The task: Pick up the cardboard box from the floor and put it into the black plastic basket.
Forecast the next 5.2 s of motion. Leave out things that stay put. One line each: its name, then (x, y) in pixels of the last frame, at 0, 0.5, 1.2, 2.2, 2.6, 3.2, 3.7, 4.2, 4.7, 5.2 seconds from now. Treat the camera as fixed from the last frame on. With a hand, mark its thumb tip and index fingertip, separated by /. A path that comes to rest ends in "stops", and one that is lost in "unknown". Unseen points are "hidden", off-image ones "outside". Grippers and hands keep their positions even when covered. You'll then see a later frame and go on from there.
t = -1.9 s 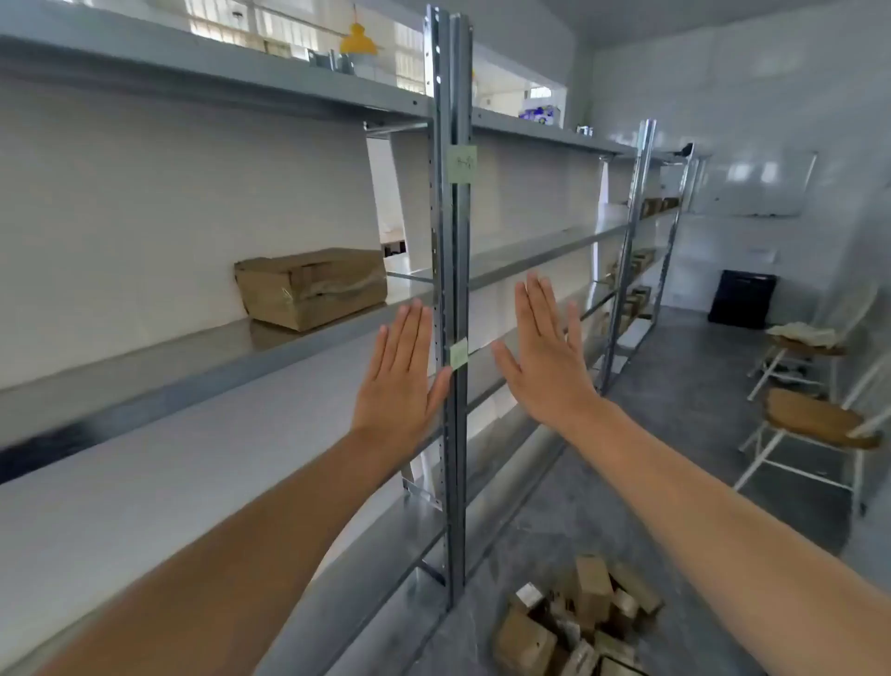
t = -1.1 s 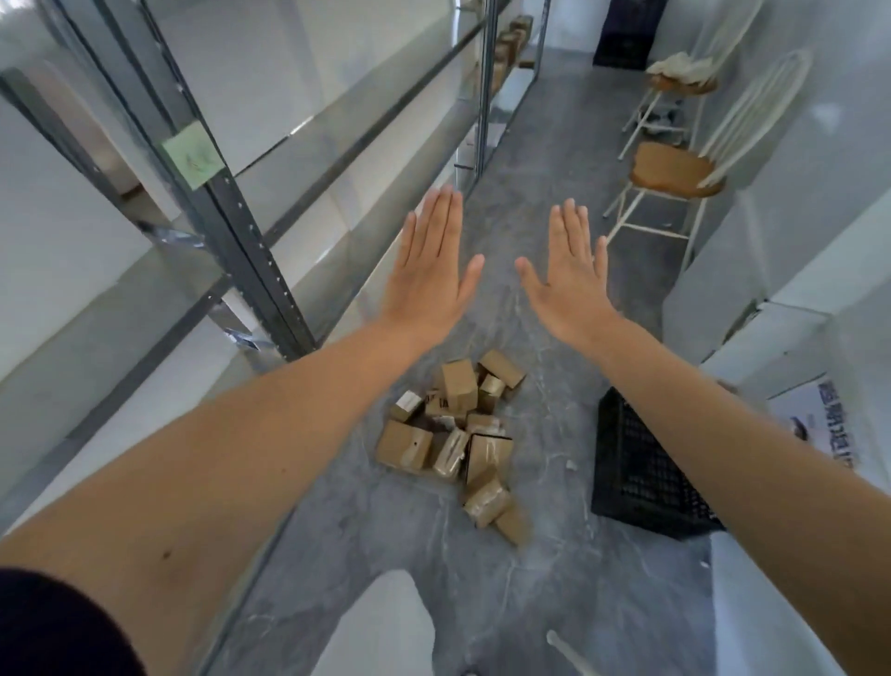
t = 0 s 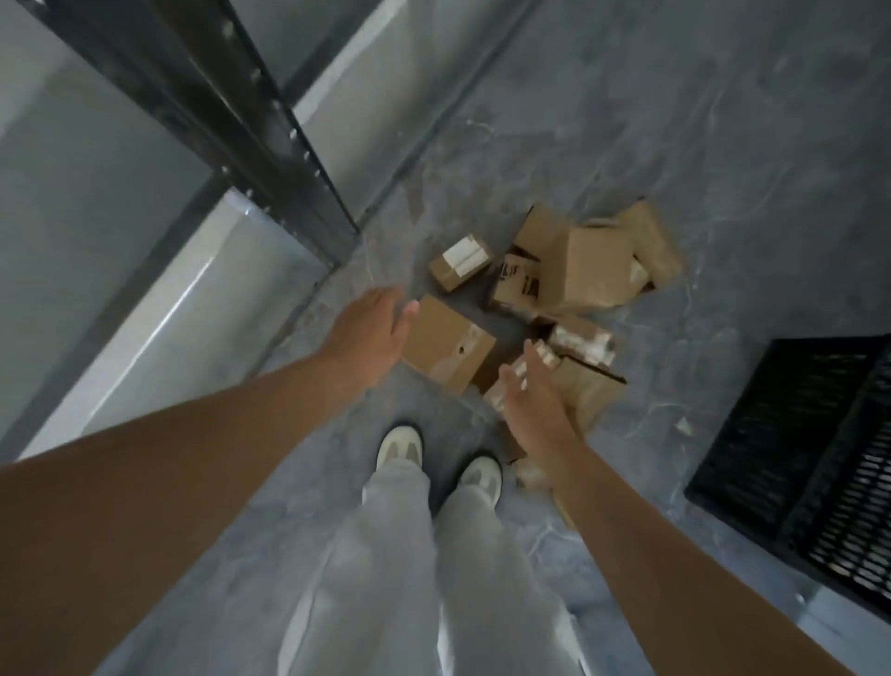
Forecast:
cardboard box with blue-and-white label marked 16w3: (445, 343) (445, 340) (492, 207) hidden hidden hidden hidden hidden hidden hidden
left hand: (412, 302)/(395, 311) (409, 298)/(404, 310) (193, 53)/(279, 97) unknown
right hand: (505, 362)/(528, 337) (482, 323)/(483, 345) outside/(692, 143) unknown

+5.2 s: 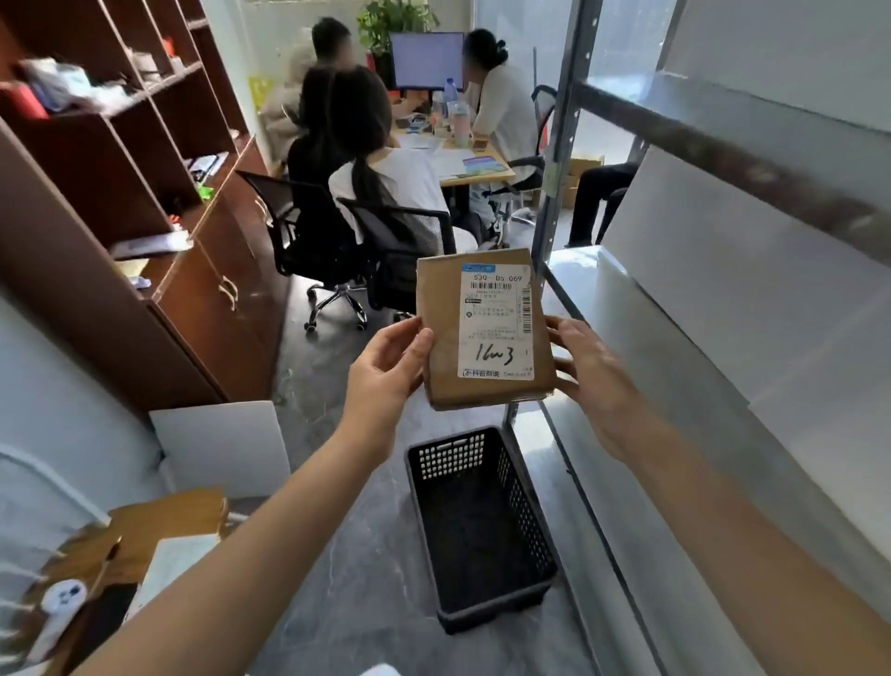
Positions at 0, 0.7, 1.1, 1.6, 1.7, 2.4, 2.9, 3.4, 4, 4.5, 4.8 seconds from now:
cardboard box with blue-and-white label marked 16w3: (484, 328) (420, 344) (447, 401) (454, 485) (451, 488) (436, 487) (433, 462) (433, 462) hidden hidden hidden
left hand: (430, 336)/(422, 323) (398, 366)/(393, 362) (429, 425)/(425, 417) (457, 508)/(432, 494) (458, 509)/(430, 494) (448, 508)/(429, 497) (424, 381)/(416, 368) (432, 218)/(422, 185) outside unknown
right hand: (566, 324)/(534, 320) (455, 341)/(451, 336) (469, 399)/(472, 393) (467, 481)/(469, 476) (464, 489)/(465, 481) (445, 502)/(454, 482) (432, 378)/(431, 358) (452, 211)/(458, 164) outside unknown

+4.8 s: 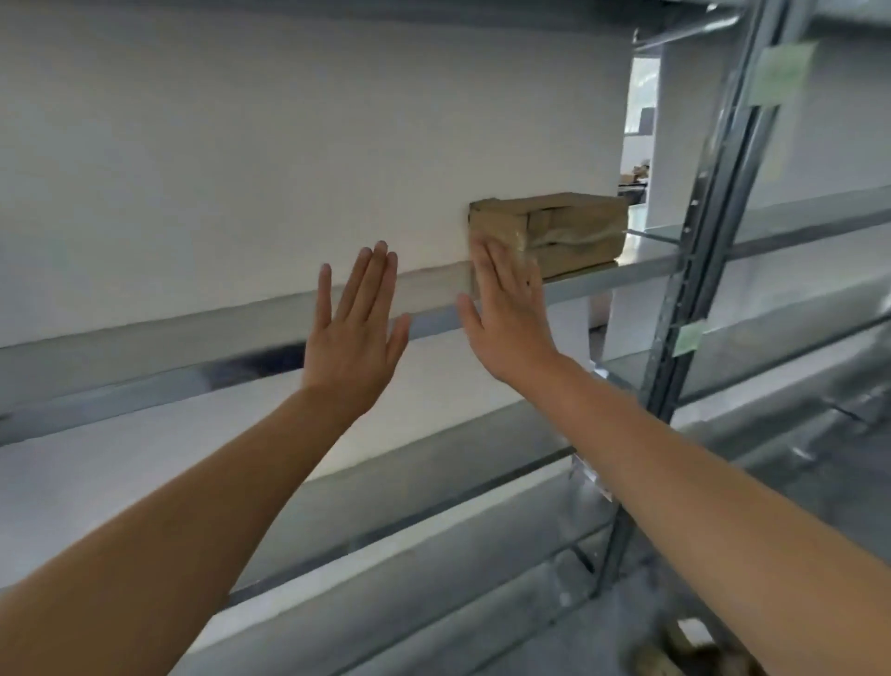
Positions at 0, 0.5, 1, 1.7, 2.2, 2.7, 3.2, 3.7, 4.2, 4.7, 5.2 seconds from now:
cardboard box with label marked 786: hidden outside outside outside outside outside outside outside outside (835, 377) (487, 500)
left hand: (402, 313)/(381, 254) (682, 419)/(675, 362) outside/(876, 434) (858, 519)/(841, 485) (821, 648)/(808, 630) outside outside (836, 574)/(835, 583) (868, 409)/outside (761, 392)/(783, 397) (381, 514)/(408, 526)
right hand: (464, 292)/(478, 237) (760, 423)/(796, 370) outside outside outside outside outside outside outside (886, 361)/(852, 353) (537, 408)/(509, 431)

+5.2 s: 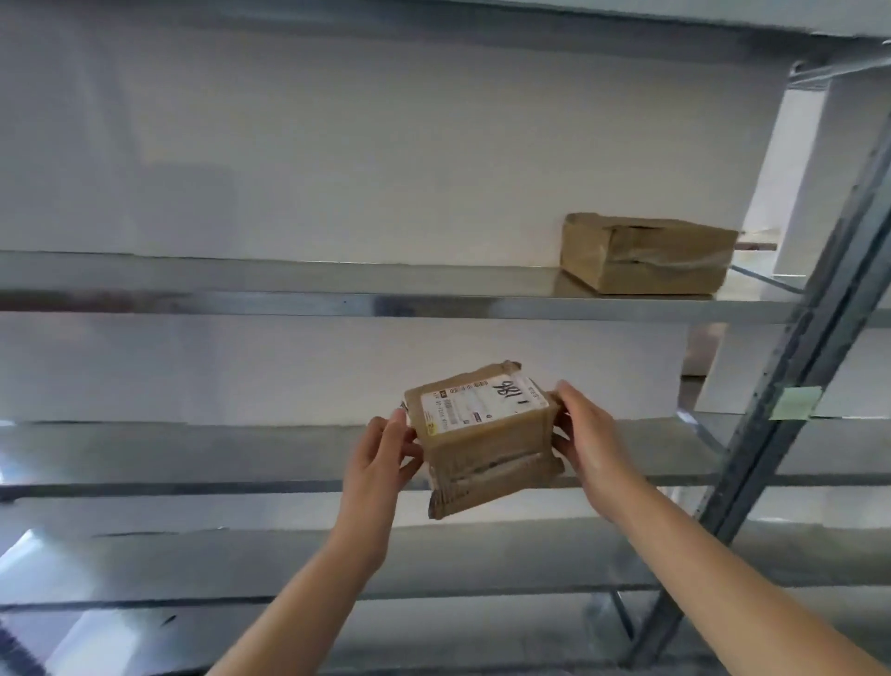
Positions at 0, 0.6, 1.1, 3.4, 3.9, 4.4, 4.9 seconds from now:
cardboard box with label marked 786: (484, 438) (57, 503) outside hidden outside outside hidden
left hand: (401, 416)/(420, 437) outside outside unknown
right hand: (556, 387)/(527, 400) (156, 466)/(150, 469) (19, 516)/(17, 485) unknown

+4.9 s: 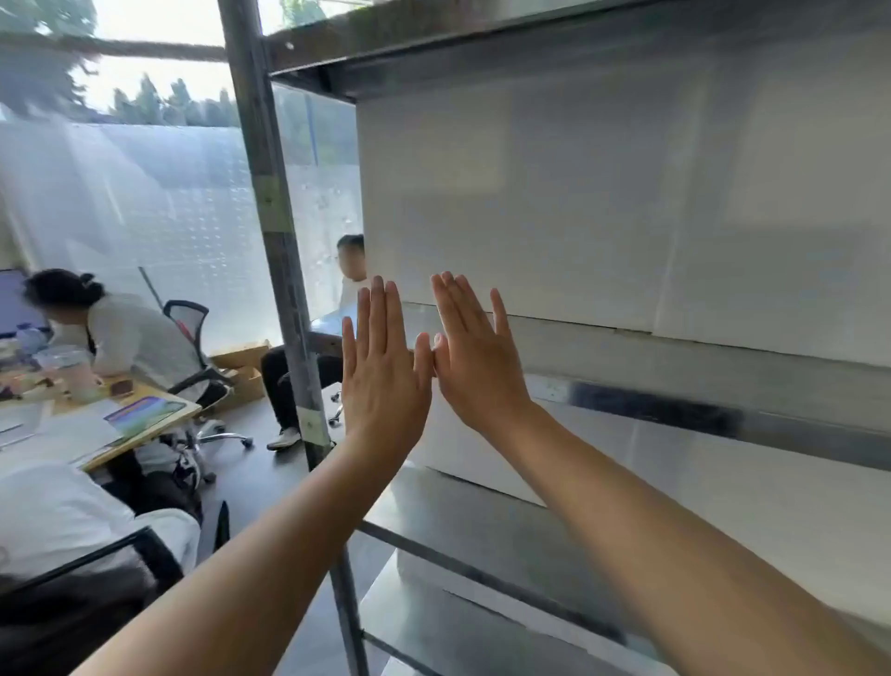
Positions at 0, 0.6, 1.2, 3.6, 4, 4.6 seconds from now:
left hand: (419, 335)/(385, 286) outside unknown
right hand: (437, 333)/(442, 280) outside unknown

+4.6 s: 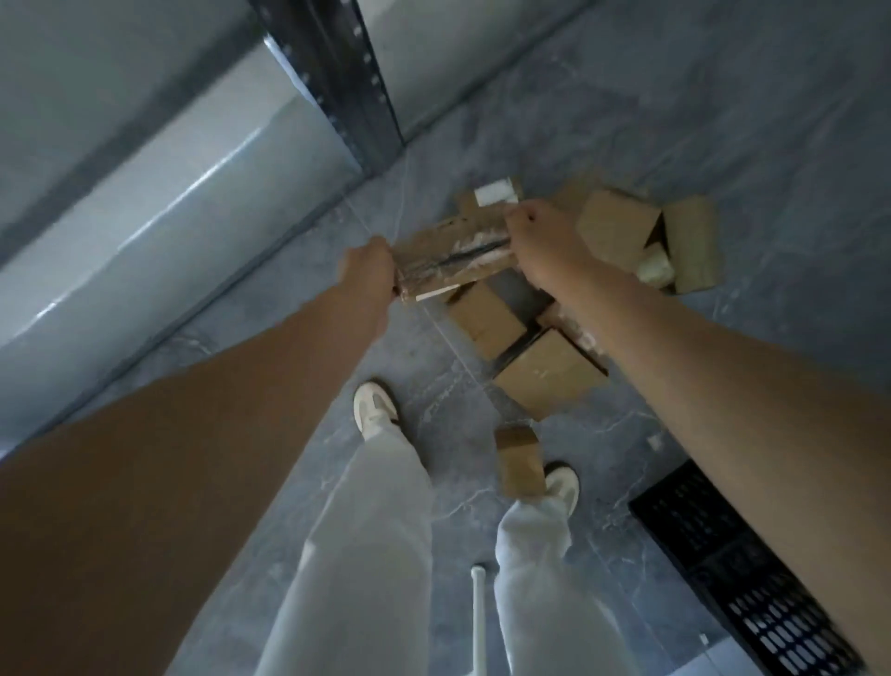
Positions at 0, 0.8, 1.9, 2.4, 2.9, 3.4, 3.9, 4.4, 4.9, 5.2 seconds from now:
flat cardboard box with torn white label: (454, 254) hidden hidden hidden hidden hidden outside outside outside outside

